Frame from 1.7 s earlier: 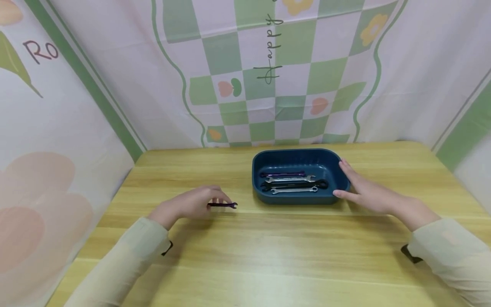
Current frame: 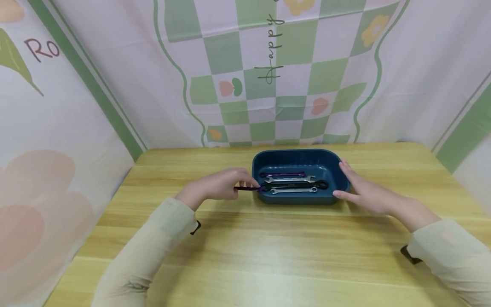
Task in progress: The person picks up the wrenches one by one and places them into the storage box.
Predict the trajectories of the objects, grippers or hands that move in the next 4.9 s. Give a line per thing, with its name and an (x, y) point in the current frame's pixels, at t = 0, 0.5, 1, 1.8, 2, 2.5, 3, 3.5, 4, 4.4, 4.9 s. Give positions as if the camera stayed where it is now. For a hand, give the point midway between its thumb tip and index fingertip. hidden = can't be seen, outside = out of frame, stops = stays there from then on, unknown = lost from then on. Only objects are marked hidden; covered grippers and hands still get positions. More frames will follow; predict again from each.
small purple wrench: (249, 188) (258, 184) (267, 181) (276, 180) (279, 178) (285, 175) (289, 174) (293, 171) (295, 170) (294, 168) (291, 166)
left hand: (257, 189) (269, 186) (276, 182) (286, 181) (287, 180) (293, 177) (296, 174) (302, 172) (305, 171) (304, 169) (302, 167)

